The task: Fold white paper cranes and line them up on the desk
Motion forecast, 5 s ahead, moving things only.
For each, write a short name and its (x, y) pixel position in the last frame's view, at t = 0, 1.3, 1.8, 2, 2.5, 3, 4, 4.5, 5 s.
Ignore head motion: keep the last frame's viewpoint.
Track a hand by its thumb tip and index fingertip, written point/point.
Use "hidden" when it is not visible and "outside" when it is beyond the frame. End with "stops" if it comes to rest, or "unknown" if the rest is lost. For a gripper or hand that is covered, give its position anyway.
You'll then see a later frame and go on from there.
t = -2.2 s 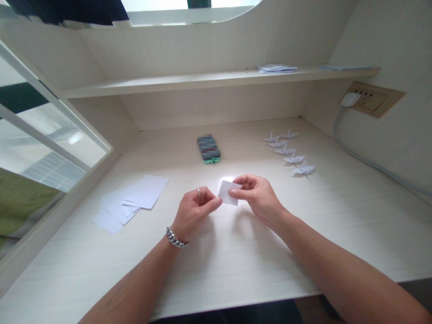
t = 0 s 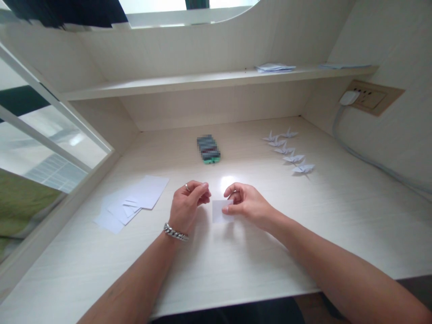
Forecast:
folded white paper: (221, 211) (224, 204) (225, 204) (224, 204) (223, 205) (223, 202) (218, 193) (220, 194) (222, 196)
left hand: (211, 187)/(209, 196) (226, 202)/(221, 211) (227, 203)/(220, 212) (227, 204)/(221, 212) (227, 203)/(222, 211) (225, 197)/(222, 201) (219, 188)/(215, 192) (221, 190)/(218, 193) (223, 191)/(221, 197)
right hand: (222, 210)/(226, 196) (225, 196)/(224, 188) (225, 196)/(223, 201) (226, 196)/(224, 202) (223, 197)/(223, 201) (223, 205)/(226, 205) (216, 194)/(224, 206) (220, 191)/(230, 205) (224, 186)/(232, 201)

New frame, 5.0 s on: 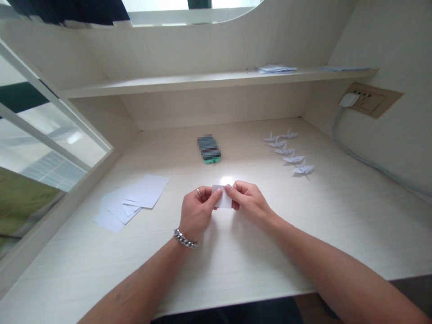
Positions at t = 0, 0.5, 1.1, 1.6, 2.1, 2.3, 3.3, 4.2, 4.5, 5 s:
folded white paper: (223, 196) (223, 203) (222, 200) (223, 199) (229, 196) (225, 196) (225, 200) (221, 196) (223, 202) (222, 209)
left hand: (225, 191)/(221, 197) (225, 193)/(221, 196) (211, 181)/(214, 190) (218, 189)/(218, 195) (224, 196)/(219, 194) (222, 194)/(216, 194) (225, 196)/(221, 199) (218, 190)/(217, 195) (223, 198)/(220, 197) (222, 203)/(221, 201)
right hand: (226, 186)/(233, 201) (222, 193)/(229, 204) (224, 194)/(228, 195) (226, 189)/(228, 196) (225, 194)/(224, 198) (227, 186)/(227, 196) (224, 193)/(228, 201) (224, 193)/(225, 201) (224, 198)/(223, 201) (224, 203)/(221, 199)

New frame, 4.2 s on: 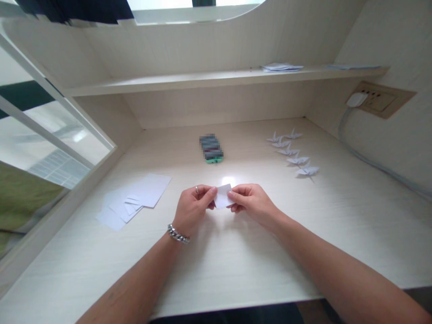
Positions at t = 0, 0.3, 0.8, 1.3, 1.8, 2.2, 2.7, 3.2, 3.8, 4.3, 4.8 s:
folded white paper: (223, 196) (225, 203) (224, 209) (222, 210) (224, 211) (224, 205) (222, 206) (222, 203) (222, 203) (221, 207) (221, 203)
left hand: (220, 190)/(219, 195) (225, 199)/(222, 198) (223, 204)/(223, 201) (220, 203)/(221, 202) (223, 206)/(223, 203) (217, 196)/(222, 193) (224, 199)/(220, 192) (216, 189)/(215, 183) (220, 191)/(218, 184) (223, 196)/(220, 190) (215, 188)/(216, 182)
right hand: (225, 194)/(227, 201) (225, 199)/(224, 201) (226, 204)/(222, 199) (228, 206)/(224, 199) (224, 205)/(222, 205) (226, 201)/(222, 200) stops

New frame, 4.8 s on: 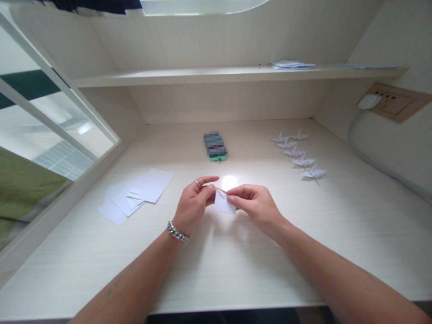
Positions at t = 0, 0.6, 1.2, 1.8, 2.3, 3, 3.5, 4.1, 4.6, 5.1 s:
folded white paper: (224, 202) (221, 205) (222, 205) (224, 206) (225, 204) (221, 205) (227, 201) (237, 198) (224, 203) (225, 190)
left hand: (219, 186)/(219, 180) (226, 196)/(220, 187) (224, 192)/(220, 183) (228, 196)/(226, 201) (228, 195)/(223, 199) (222, 191)/(217, 194) (225, 194)/(223, 197) (216, 196)/(215, 199) (227, 191)/(224, 198) (231, 199)/(224, 188)
right hand: (227, 199)/(225, 196) (224, 201)/(226, 207) (225, 202)/(226, 207) (228, 201)/(227, 208) (228, 201)/(227, 206) (233, 204)/(234, 209) (230, 197)/(231, 201) (239, 193)/(241, 198) (228, 203)/(231, 210) (229, 197)/(230, 202)

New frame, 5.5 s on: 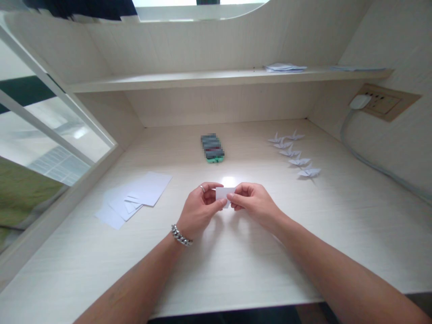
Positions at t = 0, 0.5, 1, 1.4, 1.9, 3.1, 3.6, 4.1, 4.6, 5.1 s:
folded white paper: (225, 196) (225, 201) (223, 207) (223, 205) (224, 204) (224, 205) (225, 209) (224, 200) stops
left hand: (229, 201)/(223, 188) (230, 203)/(226, 199) (227, 202)/(225, 200) (226, 201)/(225, 201) (226, 201)/(224, 204) (226, 203)/(227, 205) (228, 205)/(231, 204) (217, 193)/(220, 185) (225, 198)/(222, 189) (230, 205)/(223, 188)

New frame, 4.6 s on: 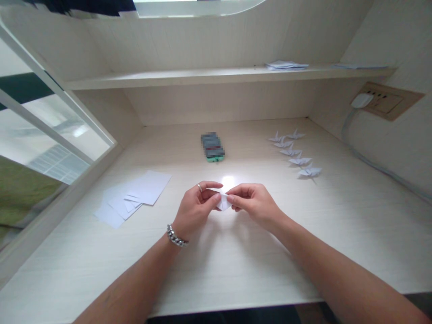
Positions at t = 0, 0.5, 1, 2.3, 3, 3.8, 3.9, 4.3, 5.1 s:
left hand: (225, 197)/(222, 188) (230, 204)/(223, 188) (225, 198)/(217, 189) (221, 194)/(218, 185) (225, 195)/(220, 188) (225, 197)/(222, 190) (227, 198)/(223, 190) (228, 200)/(224, 191) (225, 195)/(226, 201)

